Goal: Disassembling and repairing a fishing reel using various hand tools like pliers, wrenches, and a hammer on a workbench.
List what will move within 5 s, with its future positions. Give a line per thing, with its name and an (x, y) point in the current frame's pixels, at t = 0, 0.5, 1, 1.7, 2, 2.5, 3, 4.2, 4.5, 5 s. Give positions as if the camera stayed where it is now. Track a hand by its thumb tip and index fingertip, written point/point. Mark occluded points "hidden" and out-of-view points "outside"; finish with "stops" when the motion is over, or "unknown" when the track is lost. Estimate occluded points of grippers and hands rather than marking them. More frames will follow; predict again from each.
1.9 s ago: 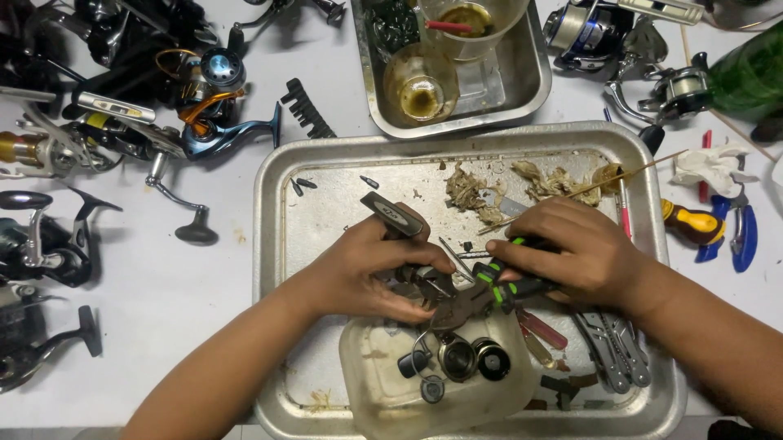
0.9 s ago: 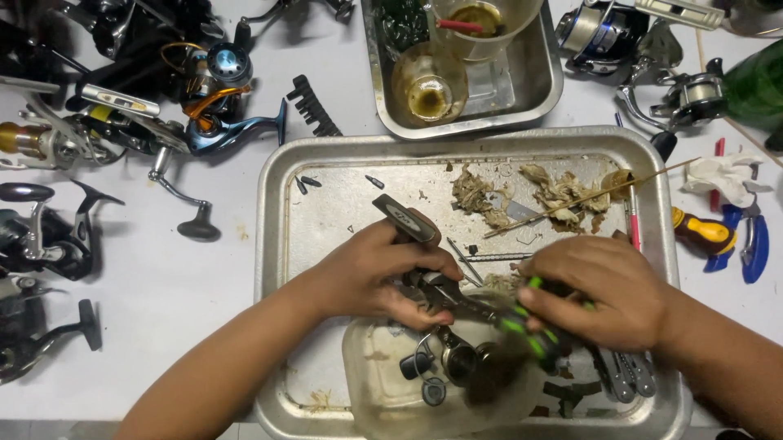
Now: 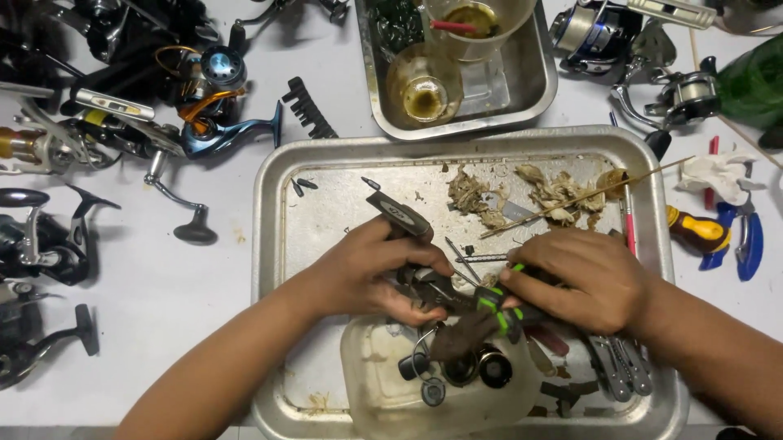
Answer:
partly disassembled fishing reel body: (410, 254) (410, 255) (410, 254) (405, 251) (402, 253) (397, 257) (401, 258) (383, 210) (390, 221) (387, 239)
green and black pliers: (504, 312) (519, 325) (495, 293) (645, 251) (782, 265) (751, 285) (746, 291) stops
small adjustable wrench: (450, 297) (453, 297) (438, 285) (451, 293) (452, 299) (447, 300) (455, 294) (607, 272) hidden hidden
left hand: (438, 317)/(444, 273) (440, 322)/(444, 279) (436, 315)/(443, 269) (435, 327)/(445, 269) (436, 326)/(447, 262) (433, 326)/(443, 263) (437, 325)/(450, 259) (389, 233)/(428, 179) (390, 246)/(433, 184) (405, 264)/(431, 181)
right hand: (509, 309)/(511, 277) (509, 300)/(520, 281) (506, 276)/(497, 254) (626, 257)/(642, 204) (757, 284)/outside (716, 296)/(780, 284) (452, 321)/(458, 271) (610, 300)/(635, 300) (521, 279)/(522, 258) (410, 258)/(404, 240)

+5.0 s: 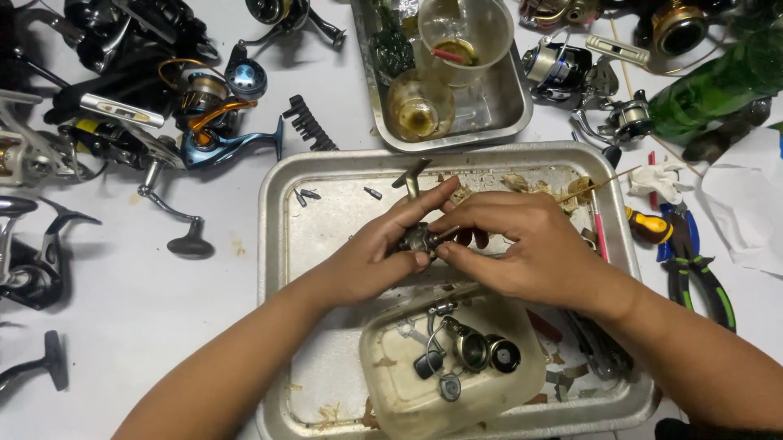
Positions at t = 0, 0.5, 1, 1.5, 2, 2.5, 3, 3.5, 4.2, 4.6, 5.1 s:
partly disassembled fishing reel body: (416, 233) (416, 236) (414, 236) (415, 237) (413, 236) (415, 234) (415, 231) (414, 228) (417, 228) (409, 222) (381, 192)
left hand: (435, 254)/(452, 181) (430, 258)/(452, 186) (436, 257)/(451, 179) (432, 260)/(450, 178) (432, 259)/(449, 178) (433, 255)/(447, 179) (431, 254)/(446, 173) (424, 251)/(445, 168) (430, 240)/(459, 198) (408, 230)/(448, 187) (376, 198)/(404, 171)
right hand: (440, 248)/(433, 233) (443, 249)/(435, 232) (442, 247)/(438, 236) (441, 248)/(438, 234) (439, 249)/(435, 234) (439, 247)/(434, 232) (442, 245)/(437, 232) (434, 247)/(426, 224) (441, 245)/(435, 220) (445, 223)/(430, 207) outside

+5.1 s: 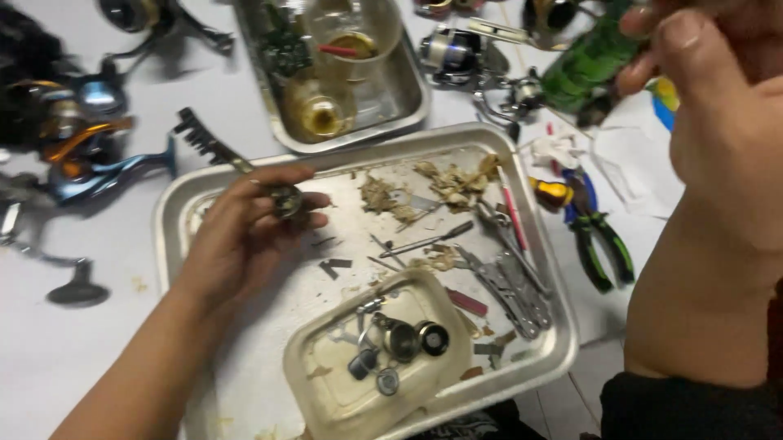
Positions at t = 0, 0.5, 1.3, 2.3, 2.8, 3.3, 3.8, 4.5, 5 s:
partly disassembled fishing reel body: (279, 199) (249, 193) (287, 205) (299, 195) (291, 196) (290, 201) (299, 198) (304, 207) (308, 215)
green and black pliers: (593, 230) (593, 230) (606, 225) (512, 201) (612, 225) (601, 224) stops
small adjustable wrench: (502, 229) (502, 229) (502, 229) (502, 229) (502, 229) (502, 229) (498, 222) (398, 227) (379, 234)
left hand: (273, 207)/(303, 174) (248, 194)/(241, 197) (281, 217)/(306, 207) (309, 201)/(327, 186) (299, 206)/(309, 196) (298, 222)/(310, 201) (310, 205)/(325, 190) (316, 223)/(333, 200) (324, 235)/(339, 212)
right hand: (684, 28)/(669, 1) (651, 208)/(649, 191) (598, 248)/(619, 220) (501, 229)/(517, 216) (602, 244)/(611, 255) (597, 245)/(601, 239) (505, 242)/(512, 242) (394, 220)/(394, 218) (376, 225)/(373, 234)

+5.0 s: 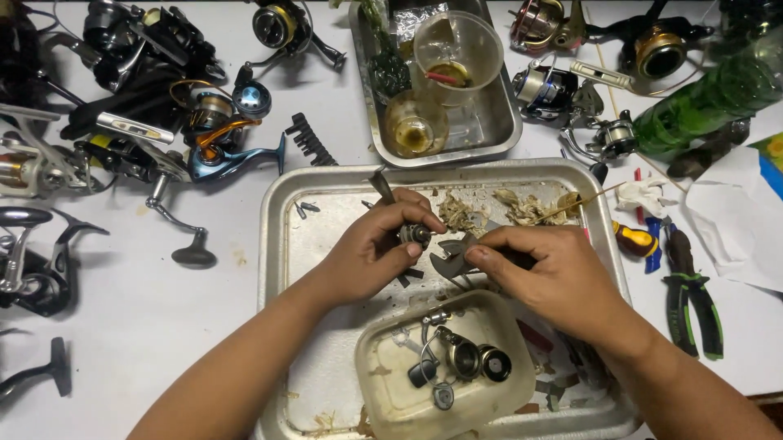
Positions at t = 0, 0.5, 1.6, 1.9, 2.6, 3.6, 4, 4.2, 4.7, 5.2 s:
partly disassembled fishing reel body: (409, 229) (405, 237) (414, 244) (415, 248) (414, 248) (411, 239) (404, 235) (403, 232) (403, 229) (403, 225)
left hand: (422, 248)/(436, 229) (440, 276)/(451, 226) (446, 298)/(459, 250) (446, 301)/(460, 256) (446, 299)/(456, 257) (442, 278)/(453, 241) (434, 277)/(447, 242) (430, 275)/(444, 240) (427, 266)/(434, 230) (430, 263)/(437, 225)
right hand: (473, 248)/(466, 255) (474, 244)/(458, 251) (477, 259)/(460, 266) (479, 266)/(461, 271) (471, 274)/(456, 262) (464, 268)/(452, 245) (619, 233)/(616, 212) (693, 305)/(711, 287) (665, 308)/(717, 284) (667, 340)/(682, 314)

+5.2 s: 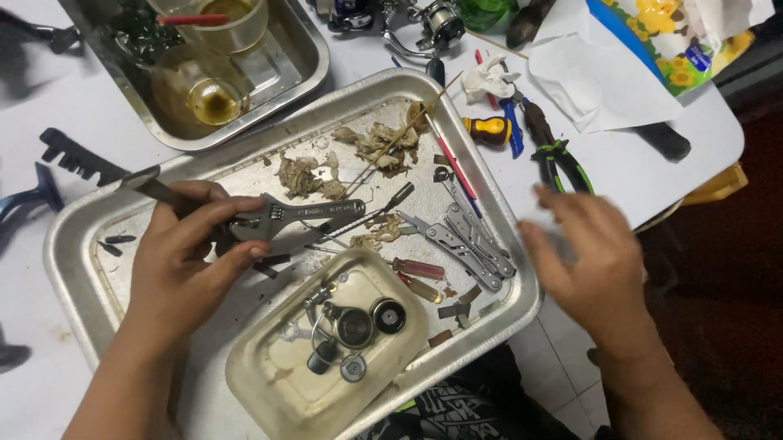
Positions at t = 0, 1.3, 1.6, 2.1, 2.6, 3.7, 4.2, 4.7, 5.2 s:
small adjustable wrench: (300, 214) (298, 214) (297, 215) (298, 214) (289, 214) (274, 218) (267, 222) (280, 204) (279, 201)
ball-peen hammer: (606, 92) (608, 83) (622, 83) (639, 113) (534, 206) (359, 306) (360, 312) (374, 294) (368, 285)
white tissue sheet: (596, 81) (596, 81) (597, 49) (580, 109) stops
left hand: (265, 247)/(255, 202) (260, 249)/(254, 207) (261, 252)/(257, 207) (264, 249)/(261, 205) (259, 237)/(256, 197) (257, 234)/(253, 194) (267, 232)/(256, 197) (267, 225)/(249, 189) (259, 221)/(243, 186)
right hand: (527, 224)/(534, 193) (607, 105)/(614, 95) (615, 106)/(644, 57) (644, 144)/(763, 55) (534, 225)/(538, 157) (376, 310)/(385, 222) (369, 320)/(375, 231) (380, 310)/(401, 216) (378, 300)/(392, 205)

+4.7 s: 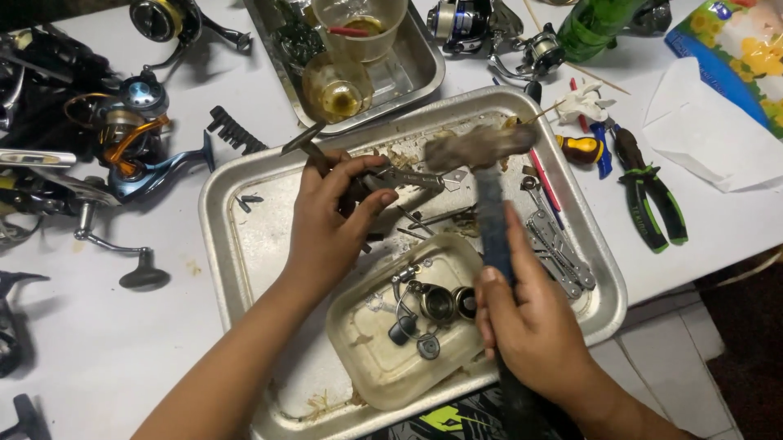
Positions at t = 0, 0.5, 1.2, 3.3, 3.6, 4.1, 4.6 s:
partly disassembled fishing reel body: (343, 181) (340, 178) (333, 176) (347, 206) (354, 192) (344, 181) (337, 170)
ball-peen hammer: (497, 251) (494, 242) (501, 236) hidden (552, 266) (512, 234) (521, 212)
left hand: (391, 195)/(381, 164) (385, 191)/(376, 162) (382, 186)/(371, 160) (395, 236)/(383, 196) (397, 218)/(383, 181) (388, 191)/(379, 164) (376, 178)/(367, 156)
right hand: (483, 279)/(510, 202) (483, 270)/(504, 190) (493, 261)/(516, 188) (672, 297)/(670, 312) (550, 282)/(555, 229) (499, 270)/(511, 200) (504, 241)/(515, 167)

